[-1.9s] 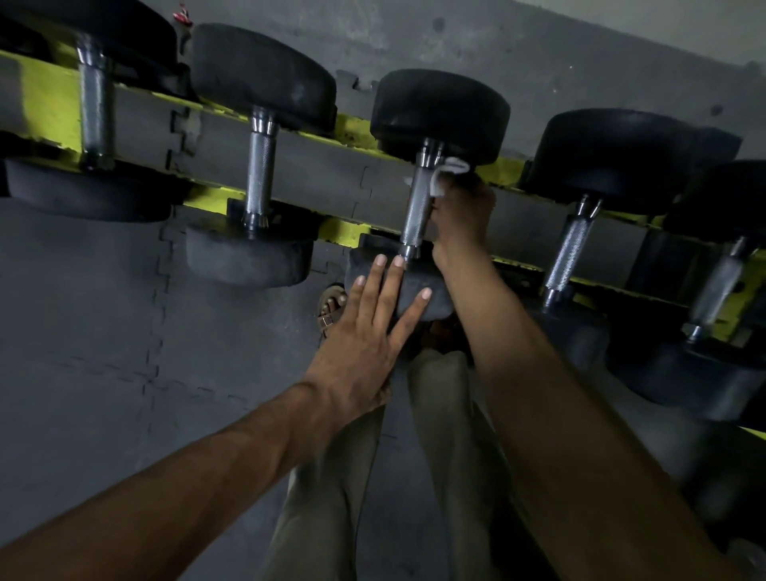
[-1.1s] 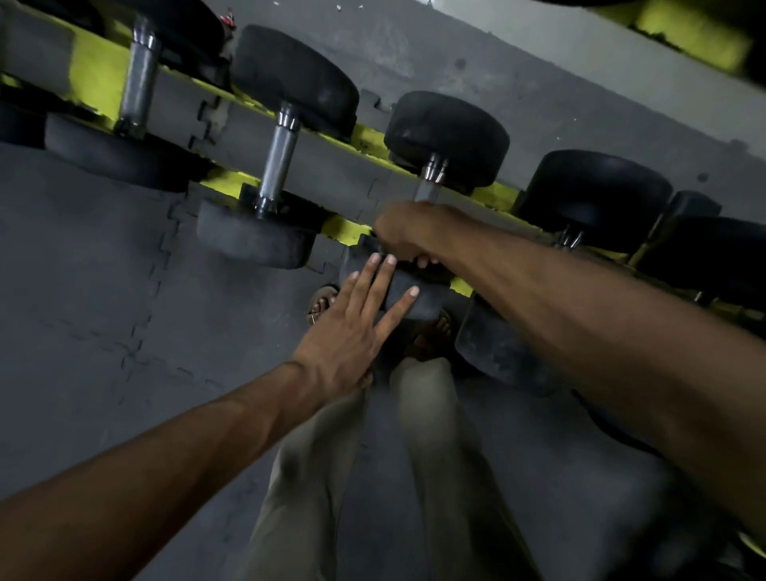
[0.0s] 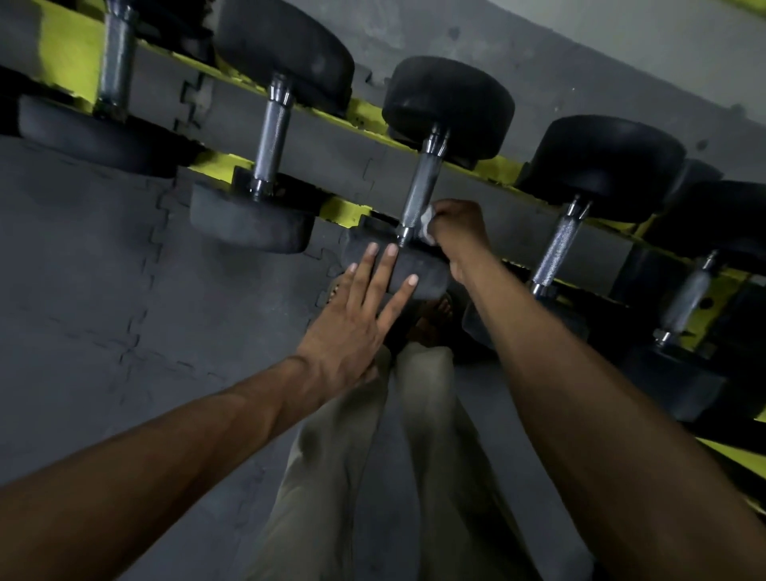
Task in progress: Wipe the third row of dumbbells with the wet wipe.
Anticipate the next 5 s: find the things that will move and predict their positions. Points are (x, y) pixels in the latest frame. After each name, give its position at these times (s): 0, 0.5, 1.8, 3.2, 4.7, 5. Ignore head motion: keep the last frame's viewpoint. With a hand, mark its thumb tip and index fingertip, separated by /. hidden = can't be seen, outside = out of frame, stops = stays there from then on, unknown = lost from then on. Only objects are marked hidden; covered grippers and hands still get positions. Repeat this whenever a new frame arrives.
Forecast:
white wet wipe: (427, 224) (439, 181) hidden (439, 190) (388, 231) (415, 228)
left hand: (386, 359)/(405, 269) (382, 356)/(404, 269) (379, 333)/(406, 269) (390, 343)/(405, 269) (381, 334)/(410, 270) (387, 347)/(409, 266)
right hand: (427, 235)/(419, 233) (445, 183)/(443, 176) (397, 218)/(400, 221) (447, 187)/(446, 183) (398, 227)/(400, 225) (417, 226)/(428, 218)

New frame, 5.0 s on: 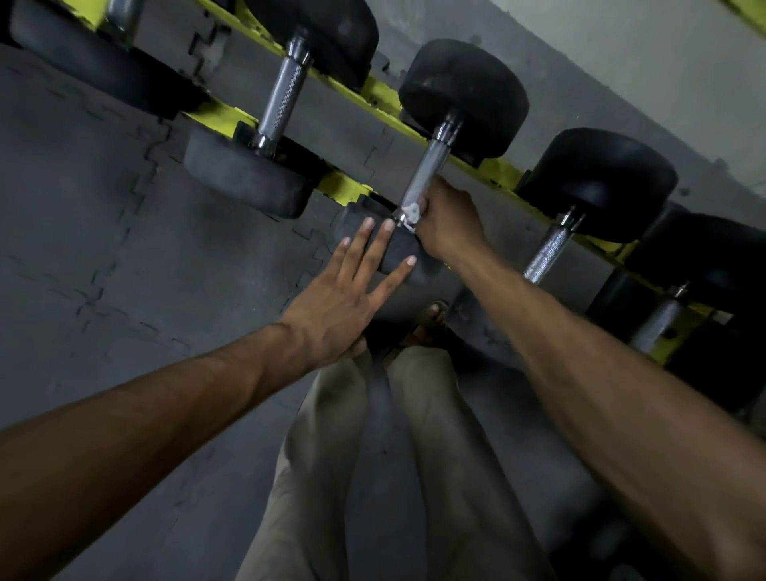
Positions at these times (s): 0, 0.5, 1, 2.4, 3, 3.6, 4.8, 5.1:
white wet wipe: (413, 213) (407, 174) (437, 153) (429, 207) (429, 143) (426, 146) (411, 206) (415, 165)
left hand: (367, 327)/(403, 246) (385, 341)/(406, 240) (383, 338)/(408, 240) (376, 332)/(408, 245) (379, 330)/(408, 247) (376, 325)/(407, 246) stops
right hand: (416, 211)/(427, 205) (429, 186)/(420, 181) (445, 155)/(446, 158) (431, 208)/(421, 211) (457, 149)/(443, 140) (441, 154)/(437, 135) (413, 199)/(428, 205) (442, 163)/(428, 154)

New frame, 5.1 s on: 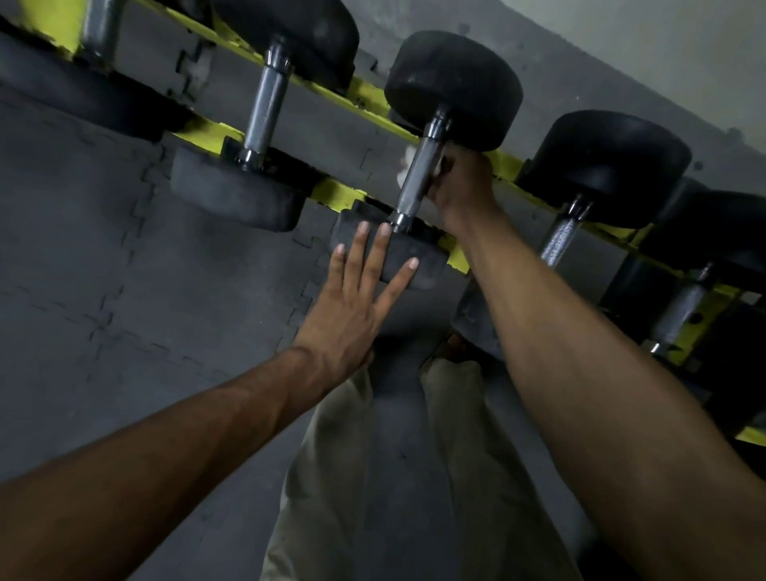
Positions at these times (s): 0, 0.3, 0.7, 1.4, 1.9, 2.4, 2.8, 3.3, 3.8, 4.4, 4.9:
white wet wipe: (408, 164) (426, 203) (510, 228) (540, 284) (552, 258) (566, 232) (548, 256) (526, 285) (544, 285) stops
left hand: (380, 330)/(404, 251) (378, 323)/(406, 250) (432, 365)/(466, 276) (501, 403)/(549, 317) (496, 414)/(542, 319) (487, 412)/(539, 319) (493, 405)/(539, 317) (489, 393)/(535, 317) (488, 407)/(534, 317) (497, 395)/(537, 316) (495, 408)/(536, 317)
right hand: (436, 160)/(420, 151) (427, 185)/(425, 198) (521, 218)/(505, 216) (545, 293)/(546, 287) (566, 224)/(566, 210) (568, 239)/(565, 225) (523, 279)/(517, 273) (544, 291)/(536, 288) (532, 293)/(538, 292) (532, 296)/(543, 296) (520, 285)/(518, 285)

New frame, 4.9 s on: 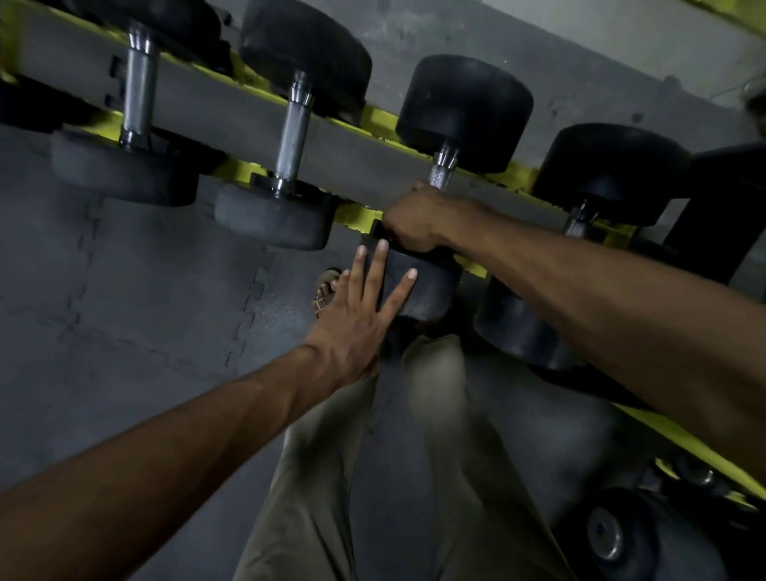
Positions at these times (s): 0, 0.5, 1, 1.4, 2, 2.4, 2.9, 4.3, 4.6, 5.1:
white wet wipe: (424, 237) (431, 235) (437, 233) (423, 158) (408, 226) (409, 193) (427, 225) (397, 240) (415, 225) (448, 199)
left hand: (386, 357)/(403, 263) (385, 359)/(403, 263) (386, 357)/(402, 263) (383, 354)/(401, 265) (385, 357)/(403, 264) (384, 349)/(403, 263) (402, 330)/(435, 273) (392, 335)/(427, 280) (386, 336)/(423, 289) (385, 337)/(424, 286)
right hand: (405, 238)/(407, 239) (404, 235)/(396, 238) (425, 248)/(431, 245) (446, 174)/(437, 164) (415, 233)/(408, 234) (422, 188)/(425, 182) (428, 233)/(432, 224) (403, 227)/(416, 225) (409, 236)/(420, 245) (444, 210)/(445, 207)

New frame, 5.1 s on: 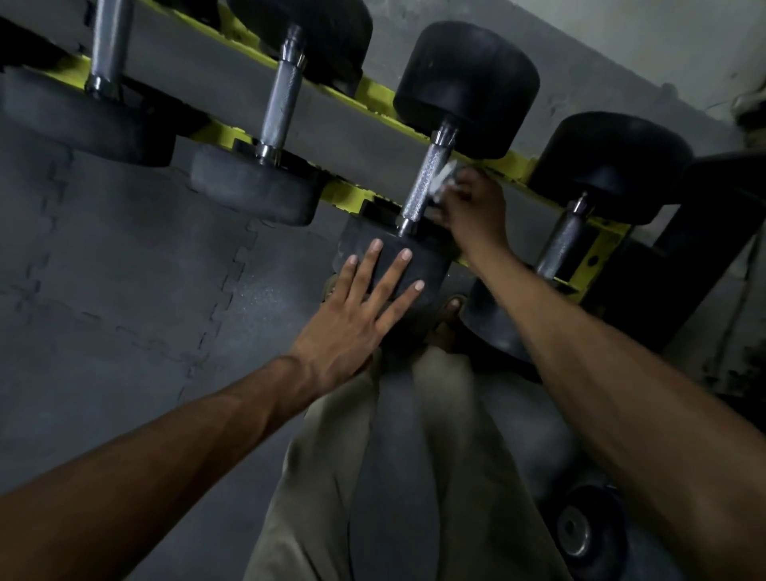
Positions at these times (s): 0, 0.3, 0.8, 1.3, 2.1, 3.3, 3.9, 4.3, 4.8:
white wet wipe: (443, 181) (422, 139) (411, 162) (415, 176) (409, 177) (436, 150) (407, 170) (422, 167) (421, 137)
left hand: (367, 322)/(412, 270) (373, 318)/(413, 270) (376, 319)/(414, 270) (374, 322)/(413, 272) (384, 328)/(416, 270) (387, 340)/(419, 272) stops
right hand: (438, 192)/(440, 189) (457, 145)/(433, 132) (438, 167)/(413, 167) (423, 191)/(428, 187) (424, 168)/(430, 164) (442, 169)/(439, 155) (404, 172)/(418, 170) (438, 185)/(437, 184) (454, 156)/(427, 139)

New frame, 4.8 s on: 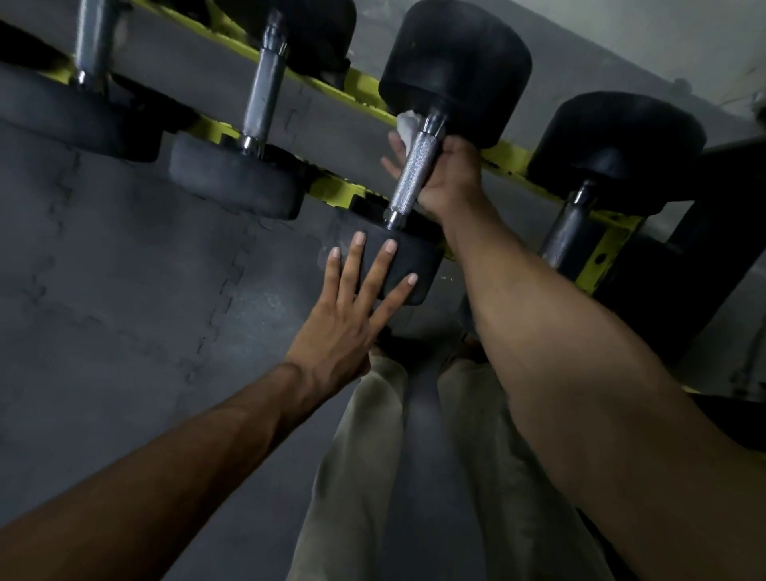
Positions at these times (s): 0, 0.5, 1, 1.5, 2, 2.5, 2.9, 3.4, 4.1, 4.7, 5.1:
white wet wipe: (408, 127) (410, 213) (549, 241) (551, 276) (544, 210) (559, 202) (566, 213) (575, 227) (589, 226) (524, 256) (516, 278)
left hand: (377, 346)/(406, 268) (378, 349)/(406, 267) (503, 403)/(526, 309) (531, 397)/(548, 293) (533, 399)/(545, 293) (529, 392)/(546, 293) (523, 413)/(548, 332) (519, 408)/(545, 331) (522, 416)/(548, 333) (512, 407)/(547, 333) (510, 414)/(546, 332)
right hand: (443, 146)/(414, 129) (414, 224)/(422, 240) (557, 249)/(545, 247) (565, 285)/(560, 287) (575, 211)/(558, 195) (565, 217)/(555, 201) (531, 271)/(544, 282) (575, 237)/(586, 241) (593, 219)/(585, 226) (532, 249)/(539, 254) (527, 277)/(523, 278)

